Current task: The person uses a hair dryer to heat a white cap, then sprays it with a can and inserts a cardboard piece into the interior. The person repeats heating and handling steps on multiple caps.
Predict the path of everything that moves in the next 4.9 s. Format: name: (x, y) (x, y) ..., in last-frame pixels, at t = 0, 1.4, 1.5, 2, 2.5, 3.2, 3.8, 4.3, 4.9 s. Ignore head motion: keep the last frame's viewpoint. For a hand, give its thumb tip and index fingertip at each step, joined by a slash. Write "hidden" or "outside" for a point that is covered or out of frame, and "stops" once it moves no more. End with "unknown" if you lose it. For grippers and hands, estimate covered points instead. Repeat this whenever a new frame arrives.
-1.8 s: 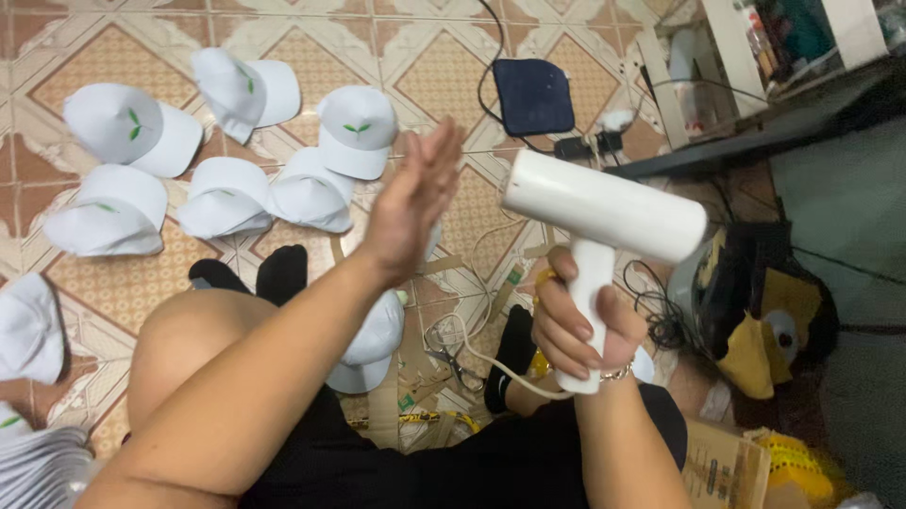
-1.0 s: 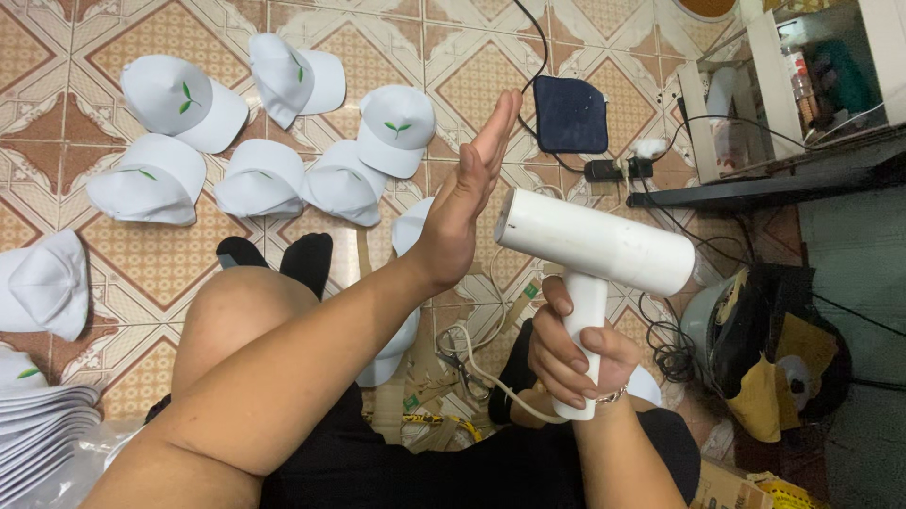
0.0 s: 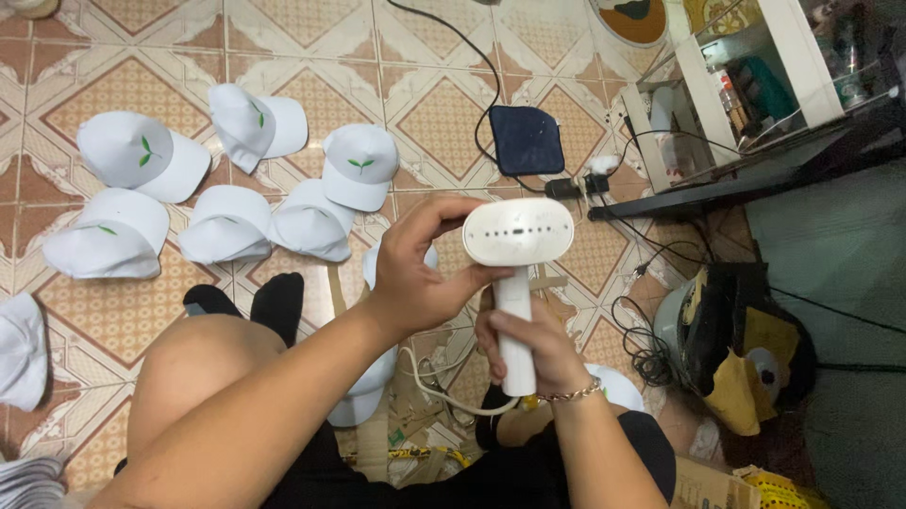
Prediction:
white handheld steamer: (517, 254) (492, 283) (488, 277) (478, 255) (551, 231) (603, 225) (579, 211) (628, 219) (648, 245)
white cap with green sprout logo: (362, 385) (362, 385) (362, 385) (362, 385) (362, 385) (357, 329) (388, 339) (429, 279) (494, 219)
green and yellow watermelon plush toy: hidden hidden hidden hidden hidden (376, 286) (409, 289) hidden hidden
left hand: (503, 269)/(484, 208) (507, 303)/(518, 239) (507, 297)/(513, 231) (508, 292)/(504, 206) (457, 246)/(415, 165) (340, 280)/(349, 295) (380, 364)/(371, 325) (411, 292)/(414, 283) (472, 250)/(468, 212)
right hand: (493, 314)/(481, 307) (463, 322)/(469, 301) (459, 317)/(466, 298) (459, 316)/(476, 292) (515, 294)/(511, 278) (594, 255)/(584, 245) (587, 243)/(571, 231) (619, 264)/(600, 249) (609, 301)/(609, 274)

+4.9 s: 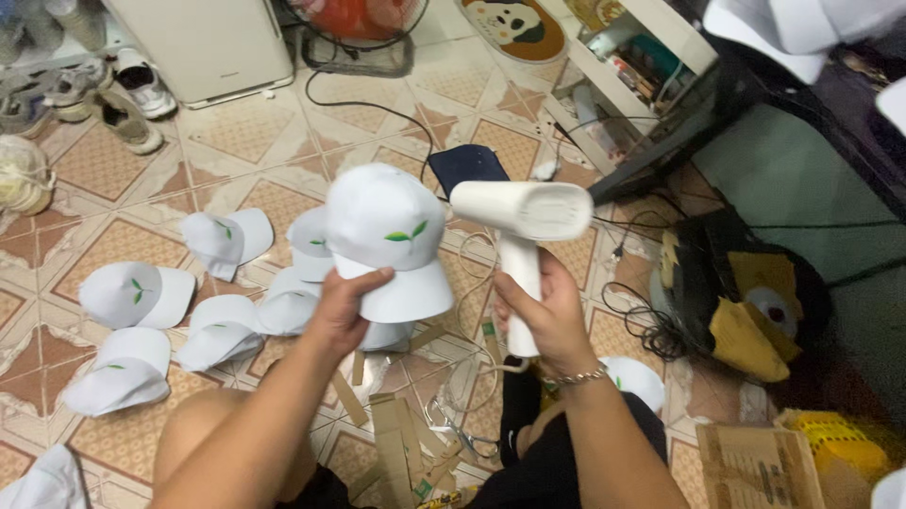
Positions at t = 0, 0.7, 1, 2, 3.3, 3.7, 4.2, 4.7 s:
white handheld steamer: (520, 221) (417, 248) (412, 248) (415, 240) (416, 238) (413, 240) (409, 243) (404, 249)
white cap with green sprout logo: (388, 238) (336, 228) (326, 228) (324, 240) stops
left hand: (391, 270)/(388, 242) (387, 284)/(384, 259) (379, 280)/(375, 253) (374, 286)/(364, 255) stops
right hand: (498, 276)/(503, 254) (418, 307)/(426, 292) (407, 309)/(416, 297) (410, 301)/(418, 295) (408, 297)/(416, 294) (407, 301)/(416, 296) (405, 303)/(414, 299) (401, 309)/(411, 299)

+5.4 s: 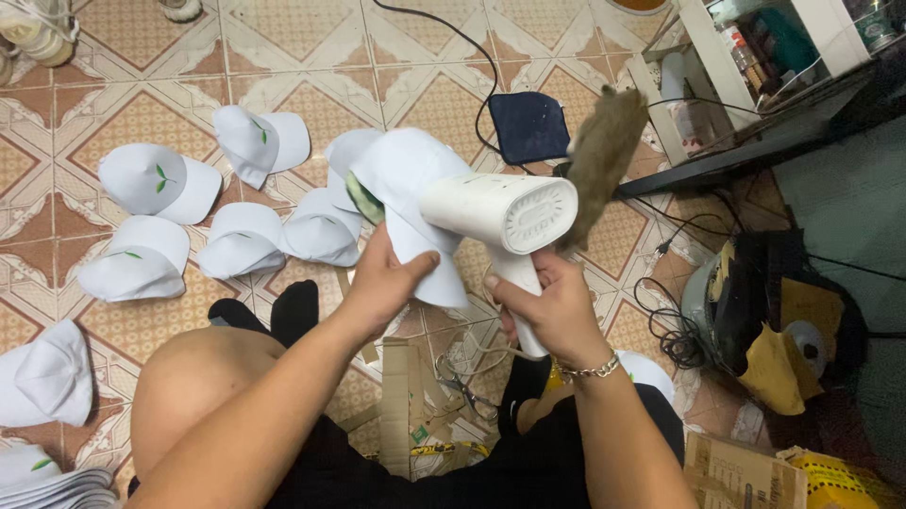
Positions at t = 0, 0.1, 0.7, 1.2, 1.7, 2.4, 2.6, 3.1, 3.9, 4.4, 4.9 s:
white handheld steamer: (501, 216) (499, 216) (479, 228) (485, 227) (499, 221) (489, 231) (500, 222) (504, 218) (507, 214) (616, 185) (681, 212)
white cap with green sprout logo: (408, 202) (411, 209) (401, 193) (401, 195) (406, 200) (407, 201) (404, 202) (410, 210) (410, 209) (428, 195) (444, 190)
left hand: (435, 257)/(422, 218) (444, 261)/(431, 222) (435, 253)/(426, 215) (432, 258)/(422, 217) (434, 259)/(422, 217) (443, 262)/(430, 219) (436, 259)/(422, 217) (441, 264)/(425, 223) (442, 264)/(424, 222) (424, 242)/(417, 209) (400, 199)/(422, 189)
right hand: (489, 283)/(495, 277) (483, 284)/(490, 282) (475, 294)/(481, 284) (478, 296)/(484, 285) (489, 289)/(496, 280) (485, 299)/(492, 288) (492, 292)/(496, 279) (490, 286)/(498, 283) (491, 283)/(497, 276) (574, 247)/(572, 222) (614, 272)/(629, 228)

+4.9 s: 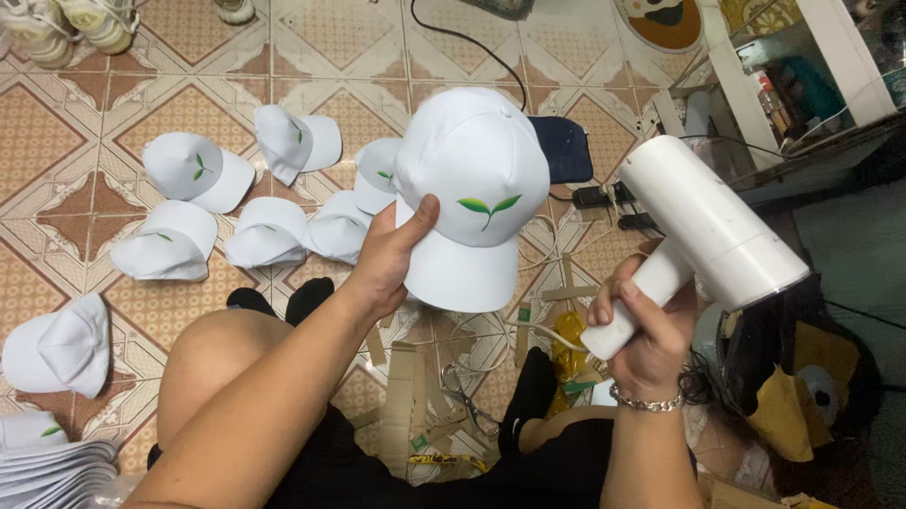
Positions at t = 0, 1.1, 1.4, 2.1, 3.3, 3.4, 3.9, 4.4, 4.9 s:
white handheld steamer: (701, 233) (608, 244) (551, 263) (556, 246) (555, 249) (564, 241) (571, 231) (548, 241) (563, 229)
white cap with green sprout logo: (470, 195) (456, 189) (453, 189) (454, 189) (447, 197) stops
left hand: (429, 199)/(448, 193) (385, 192)/(439, 191) (398, 194)/(444, 192) (403, 191)/(435, 196) (410, 198)/(439, 191) (409, 201)/(438, 192) (410, 201)/(439, 191) (402, 196)/(432, 191) (404, 195)/(440, 198)
right hand: (630, 286)/(647, 246) (567, 294)/(578, 276) (535, 307)/(544, 285) (535, 298)/(543, 284) (532, 296)/(539, 275) (536, 288)/(539, 274) (538, 281)/(543, 270) (527, 286)/(537, 265) (530, 274)/(536, 265)

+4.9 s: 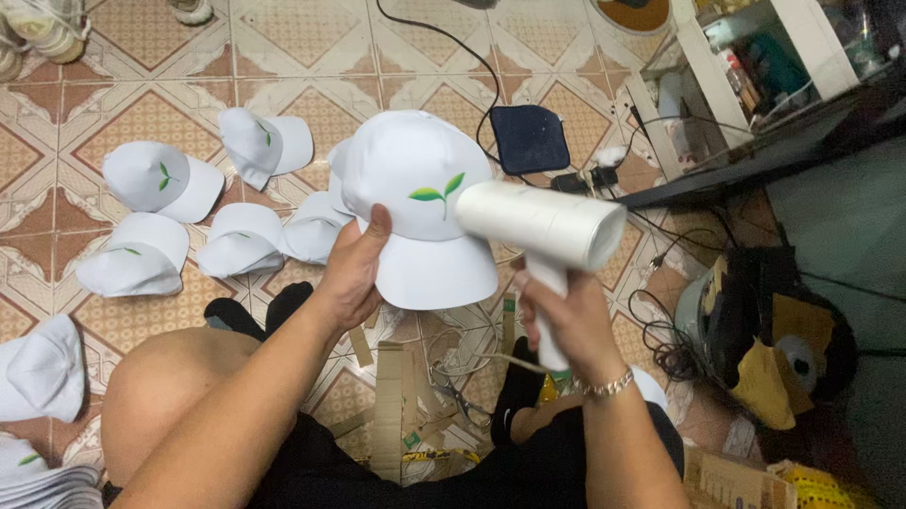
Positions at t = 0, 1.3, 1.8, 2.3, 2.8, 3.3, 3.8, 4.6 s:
white handheld steamer: (542, 229) (615, 219) (572, 232) (564, 217) (502, 244) (480, 257) hidden hidden
white cap with green sprout logo: (418, 204) (446, 197) (423, 195) (455, 197) (338, 163) (367, 190) (422, 230) (522, 442)
left hand: (378, 208)/(418, 207) (438, 229)/(432, 200) (431, 232)/(422, 207) (451, 251)/(444, 222) (332, 186)/(332, 159) (359, 201)/(361, 189) (391, 231)/(410, 217) (513, 502)/(497, 471)
right hand: (512, 277)/(518, 267) (580, 223)/(571, 227) (541, 261)/(544, 260) (536, 250)/(543, 245) (495, 269)/(505, 253) (477, 273)/(481, 272) (463, 286)/(460, 265) (573, 461)/(584, 456)

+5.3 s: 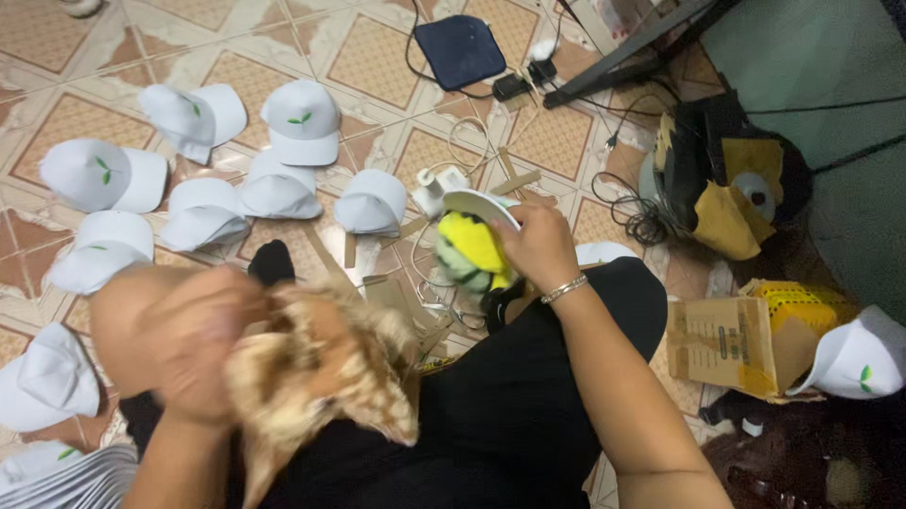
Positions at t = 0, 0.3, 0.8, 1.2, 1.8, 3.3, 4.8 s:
white cap with green sprout logo: (481, 219) (491, 211) (525, 193) (479, 168) (297, 256) (287, 342) (297, 347)
beige patterned cloth: (323, 375) (409, 355) (409, 355) (409, 355) hidden hidden hidden
green and yellow watermelon plush toy: (471, 253) (454, 243) (466, 278) (426, 278) (392, 307) stops
spray can: hidden hidden hidden hidden (580, 348) (421, 397) (496, 384)
left hand: (277, 311)/(289, 315) (437, 306)/(463, 244) (433, 320)/(442, 309) (430, 310)/(424, 252) (309, 266)/(283, 225) (310, 468)/(302, 434) outside/(206, 464)
right hand: (494, 219)/(501, 212) (510, 208)/(515, 206) (554, 184)/(562, 187) (537, 197)/(554, 177) (589, 329)/(619, 320) (418, 416)/(394, 345) (450, 360)/(485, 276)

